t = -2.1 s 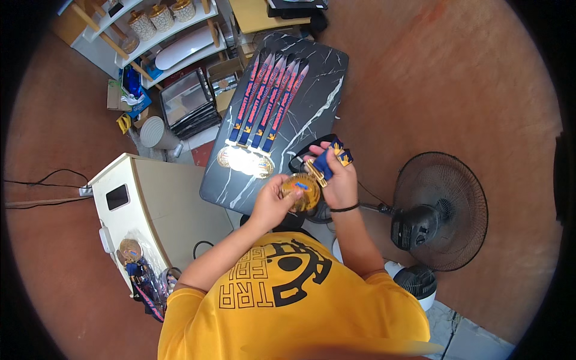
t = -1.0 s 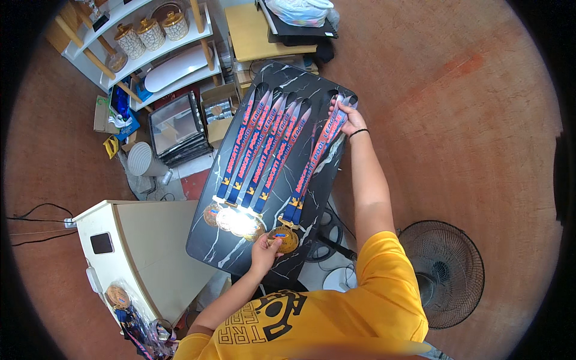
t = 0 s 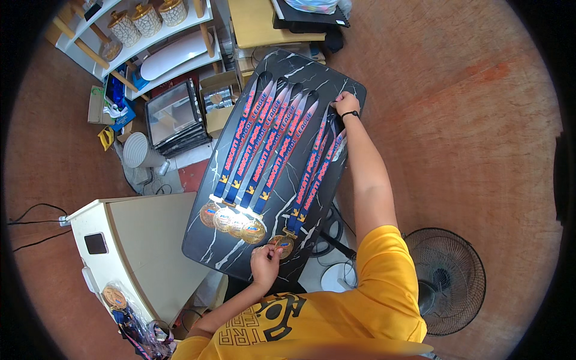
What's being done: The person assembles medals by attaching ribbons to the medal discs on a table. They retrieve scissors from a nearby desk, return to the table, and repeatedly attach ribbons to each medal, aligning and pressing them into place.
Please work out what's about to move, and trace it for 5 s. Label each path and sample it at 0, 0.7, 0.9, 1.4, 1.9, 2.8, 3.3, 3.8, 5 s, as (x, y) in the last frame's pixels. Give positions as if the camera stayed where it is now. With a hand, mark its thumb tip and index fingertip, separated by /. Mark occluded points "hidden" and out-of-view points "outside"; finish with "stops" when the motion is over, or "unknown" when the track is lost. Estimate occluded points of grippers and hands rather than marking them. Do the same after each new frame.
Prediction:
gold medal with blue and pink ribbon: (280, 246) (275, 243) (270, 242) (269, 237) (271, 240) (275, 245) (281, 243) (281, 244) (275, 247)
gold medal with blue and pink ribbon: (287, 249) (287, 249) (287, 249) (287, 249) (291, 243) (291, 246) (292, 247) (295, 238) (289, 252)
left hand: (279, 250)/(274, 251) (267, 243)/(263, 240) (262, 241)/(261, 237) (262, 237)/(259, 235) (263, 239)/(261, 236) (269, 243)/(266, 242) (272, 243)/(264, 235) (278, 250)/(270, 238) (312, 313)/(317, 305)
right hand: (332, 105)/(339, 102) (326, 99)/(333, 98) (325, 98)/(331, 96) (303, 206)/(313, 206) (297, 231)/(300, 229) (298, 230)/(300, 230) (298, 232)/(304, 227) (300, 213)/(310, 216) (302, 307)/(302, 307)

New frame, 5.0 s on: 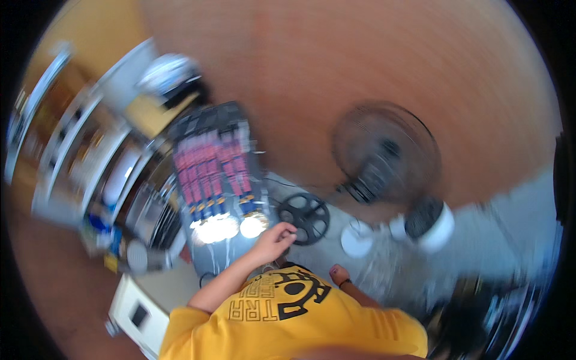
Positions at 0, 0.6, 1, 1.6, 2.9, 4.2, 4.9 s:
left hand: (293, 238)/(294, 231) (331, 269)/(333, 265) (394, 279)/(394, 276) (438, 301)/(436, 300) (501, 271)/(500, 271) (488, 282)/(485, 282) (480, 289)/(479, 288)
right hand: (331, 271)/(332, 271) (327, 297)/(328, 299) (353, 301)/(352, 306) (375, 314)/(371, 314) (450, 314)/(448, 314) (452, 311)/(450, 311) (460, 307)/(457, 308)

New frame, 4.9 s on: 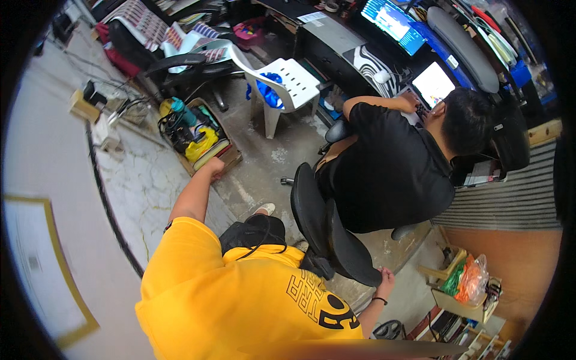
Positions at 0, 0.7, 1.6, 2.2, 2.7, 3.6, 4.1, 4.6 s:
blue-handled scissors: hidden hidden hidden hidden hidden hidden outside (290, 53)
left hand: (223, 168)/(223, 172) (216, 138)/(214, 139) (241, 63)/(230, 54) (232, 69)/(225, 58) (231, 72)/(223, 62) (230, 73)/(221, 62) (232, 68)/(226, 58) (235, 65)/(232, 55)
right hand: (386, 271)/(385, 269) (455, 219)/(452, 212) (317, 14)/(316, 16) (337, 1)/(334, 3) outside outside/(322, 1) outside (298, 55)/(295, 55)

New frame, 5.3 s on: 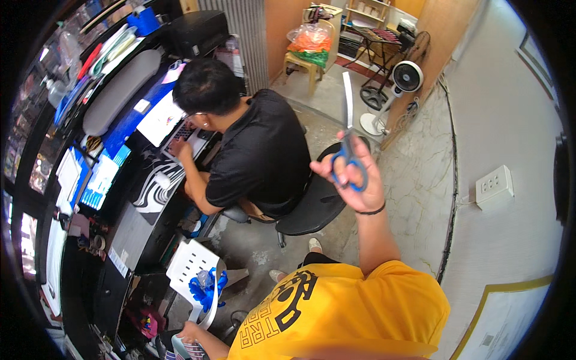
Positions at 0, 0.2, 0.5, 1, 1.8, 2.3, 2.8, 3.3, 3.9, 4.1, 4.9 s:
blue-handled scissors: (348, 139) (398, 111) (410, 93) (421, 95) (386, 67) (390, 52) hidden hidden (372, 88) (371, 62) (377, 40)
left hand: (183, 326)/(175, 335) (167, 301)/(154, 313) (195, 258)/(172, 267) (268, 207)/(239, 202) (320, 162)/(295, 157) (326, 128)/(302, 129) (323, 104)/(308, 98) (310, 58)/(299, 57) (346, 27)/(344, 26) (349, 20)/(348, 20) (352, 15)/(352, 15)
right hand: (350, 171)/(335, 132) (410, 131)/(385, 108) (418, 107)/(396, 92) (421, 106)/(408, 93) (388, 75)/(377, 69) (391, 59)/(381, 57) (390, 147)/(393, 149) (382, 132)/(384, 137) (370, 87)/(371, 93) (370, 60)/(369, 65) (378, 40)/(375, 42)

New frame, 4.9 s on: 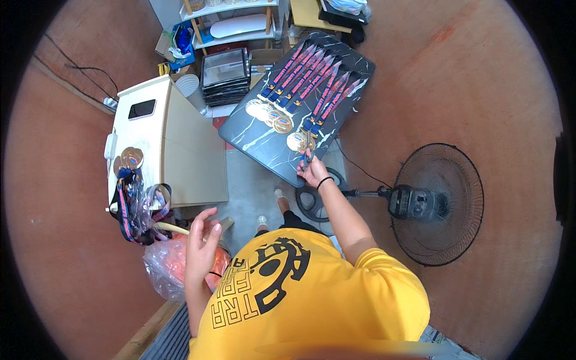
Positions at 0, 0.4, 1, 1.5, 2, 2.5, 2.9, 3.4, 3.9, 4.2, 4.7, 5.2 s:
gold medal with blue and pink ribbon: (297, 141) (297, 141) (297, 141) (297, 141) (297, 141) (297, 141) (297, 141) (299, 142) (298, 143) (294, 140) (291, 133) (289, 132)
gold medal with blue and pink ribbon: (308, 143) (308, 143) (308, 143) (308, 143) (308, 143) (308, 143) (308, 143) (309, 145) (310, 139) (311, 120) stops
blue-handled scissors: (307, 153) (305, 153) (305, 151) (252, 176) (137, 147) (136, 129) (136, 144) stops
left hand: (217, 228)/(214, 212) (209, 210)/(207, 198) (206, 205)/(204, 193) (250, 195)/(233, 182) (153, 152)/(138, 152) (140, 130)/(132, 124) (236, 124)/(235, 105) (302, 160)/(293, 138) (298, 153)/(296, 137) (292, 143)/(289, 133) (290, 135)/(284, 128) (293, 147)/(291, 132)
right hand: (309, 149)/(301, 154) (308, 146)/(302, 152) (303, 146)/(300, 151) (254, 186)/(247, 183) (249, 188)/(241, 176) (306, 275)/(314, 236) (345, 246)/(394, 204) (312, 140)/(320, 140) (315, 144)/(322, 145) (309, 131)/(313, 125) (295, 128)/(297, 129) (293, 128)/(300, 127)

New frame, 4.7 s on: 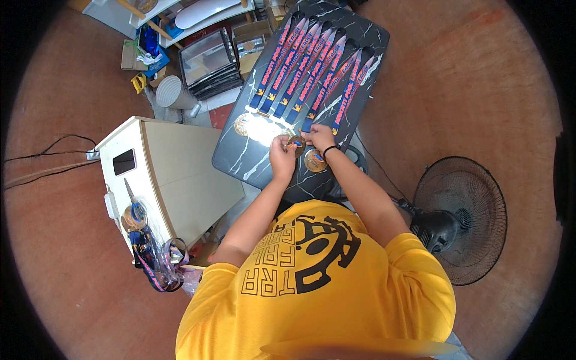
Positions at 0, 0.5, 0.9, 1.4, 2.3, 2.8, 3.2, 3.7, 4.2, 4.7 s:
left hand: (295, 146)/(287, 139) (301, 160)/(296, 142) (304, 169)/(298, 147) unknown
right hand: (300, 133)/(302, 132) (297, 132)/(306, 128) (299, 124)/(306, 125) (301, 125)/(307, 122) (302, 126)/(311, 122) (293, 152)/(298, 141) (294, 152)/(298, 140) (292, 157)/(294, 138) (292, 157)/(295, 138) (290, 159)/(298, 142)

